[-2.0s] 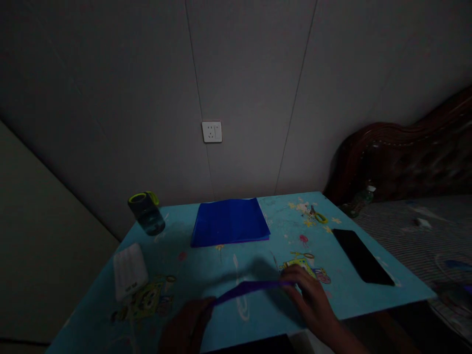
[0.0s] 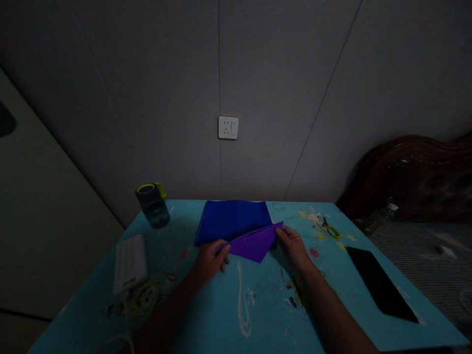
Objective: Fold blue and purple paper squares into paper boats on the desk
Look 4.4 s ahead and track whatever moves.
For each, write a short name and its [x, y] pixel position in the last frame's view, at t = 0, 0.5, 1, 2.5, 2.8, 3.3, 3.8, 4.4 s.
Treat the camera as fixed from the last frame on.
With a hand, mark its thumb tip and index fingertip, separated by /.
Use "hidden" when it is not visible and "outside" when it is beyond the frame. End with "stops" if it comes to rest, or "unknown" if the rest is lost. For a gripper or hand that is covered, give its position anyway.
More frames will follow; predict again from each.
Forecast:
purple origami paper: [254, 243] [255, 238] [250, 235] [236, 246] [237, 257] [248, 244] [247, 252] [244, 246]
left hand: [230, 246]/[231, 253] [230, 242]/[232, 247] [229, 243]/[230, 234] [244, 259]/[245, 258] [230, 256]/[233, 235] [236, 269]/[233, 234] [240, 250]/[240, 253] [237, 246]/[238, 247]
right hand: [276, 229]/[272, 231] [278, 231]/[283, 225] [274, 239]/[274, 226] [251, 246]/[246, 244] [257, 246]/[246, 236] [257, 246]/[245, 239] [259, 244]/[248, 251] [263, 242]/[256, 231]

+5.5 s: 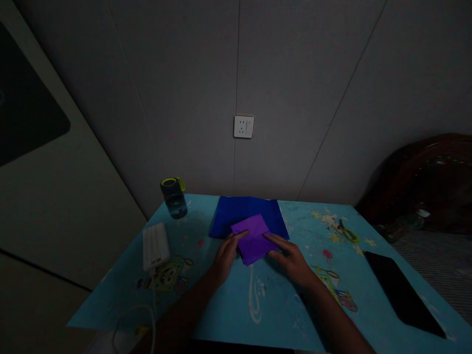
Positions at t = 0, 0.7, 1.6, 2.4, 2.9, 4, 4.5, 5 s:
purple origami paper: [253, 239] [262, 247] [256, 261] [264, 248] [267, 248] [262, 243] [260, 242] [262, 247]
left hand: [237, 238]/[248, 231] [248, 245]/[247, 245] [254, 249]/[255, 247] [254, 257]/[253, 240] [253, 255]/[260, 240] [247, 246]/[245, 228] [244, 242]/[249, 232] [250, 244]/[249, 254]
right hand: [268, 252]/[263, 236] [277, 239]/[275, 237] [268, 244]/[262, 246] [279, 231]/[274, 238] [282, 231]/[277, 237] [281, 232]/[276, 237] stops

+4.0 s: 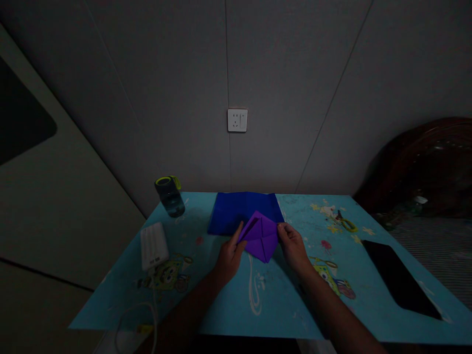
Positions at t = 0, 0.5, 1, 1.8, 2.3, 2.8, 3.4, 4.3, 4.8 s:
purple origami paper: [260, 237] [259, 236] [261, 241] [256, 253] [249, 241] [255, 245] [250, 240] [264, 258] [257, 249]
left hand: [245, 241]/[242, 223] [242, 237]/[247, 227] [248, 239]/[247, 249] [248, 242]/[249, 245] [240, 232]/[239, 235] [250, 247]/[249, 228] [250, 240]/[254, 241] [267, 262]/[267, 263] [252, 242]/[246, 242]
right hand: [278, 226]/[274, 231] [277, 226]/[273, 232] [276, 227]/[273, 233] [263, 238]/[264, 245] [254, 247]/[249, 238] [255, 248]/[248, 246] [258, 241]/[256, 241] [267, 233]/[260, 244] [267, 240]/[252, 247]

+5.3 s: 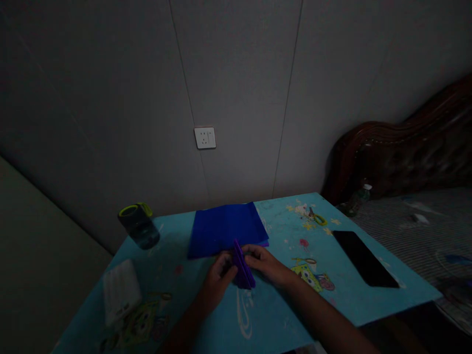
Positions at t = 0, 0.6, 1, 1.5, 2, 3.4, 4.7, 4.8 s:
purple origami paper: [242, 266] [238, 255] [237, 265] [240, 278] [240, 280] [248, 273] [236, 286] [235, 288]
left hand: [238, 266]/[236, 265] [237, 270]/[236, 247] [232, 263]/[234, 260] [239, 271]/[238, 266] [237, 273]/[234, 265] [241, 281]/[237, 272] [245, 299]/[251, 309] [245, 299]/[251, 308]
right hand: [245, 259]/[239, 258] [244, 249]/[240, 240] [240, 259]/[237, 253] [236, 268]/[234, 262] [238, 262]/[239, 261] [251, 257]/[248, 234] [237, 281]/[245, 293] [236, 283]/[245, 295]

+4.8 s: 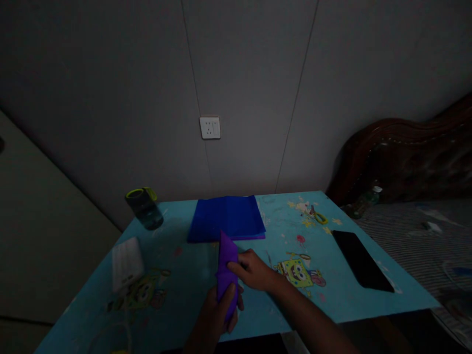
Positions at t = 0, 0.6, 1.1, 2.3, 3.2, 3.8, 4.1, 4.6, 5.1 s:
purple origami paper: [227, 272] [232, 282] [234, 287] [241, 271] [230, 295] [235, 302] [234, 299] [243, 284] [234, 288]
left hand: [235, 283]/[241, 292] [234, 302]/[240, 316] [233, 308]/[235, 313] [229, 293]/[231, 312] [221, 303]/[220, 337] [227, 309]/[218, 353] [227, 305]/[226, 343] [239, 314]/[238, 277] [239, 287]/[235, 269]
right hand: [228, 267]/[235, 279] [230, 287]/[233, 310] [237, 297]/[233, 298] [237, 291]/[231, 298] [256, 278]/[246, 294] [276, 272]/[263, 283] [275, 269]/[264, 274] [251, 282]/[251, 258] [244, 294]/[243, 266]

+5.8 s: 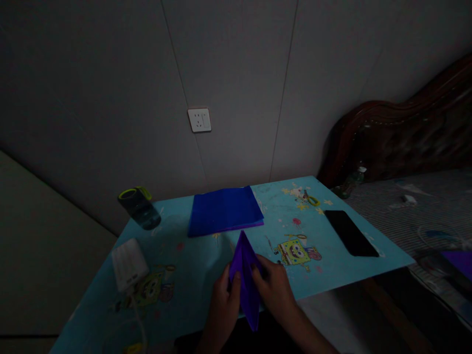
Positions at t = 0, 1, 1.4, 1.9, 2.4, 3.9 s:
purple origami paper: [246, 276] [245, 244] [293, 194] [291, 197] [296, 197] [291, 196]
left hand: [240, 270]/[241, 262] [230, 267]/[231, 255] [230, 280]/[236, 273] [231, 279]/[238, 275] [232, 280]/[240, 276] [206, 224]/[199, 217]
right hand: [252, 265]/[242, 257] [255, 268]/[252, 264] [296, 206]/[297, 205] [297, 211]/[303, 201] [301, 207]/[301, 206] [257, 212]/[257, 211]

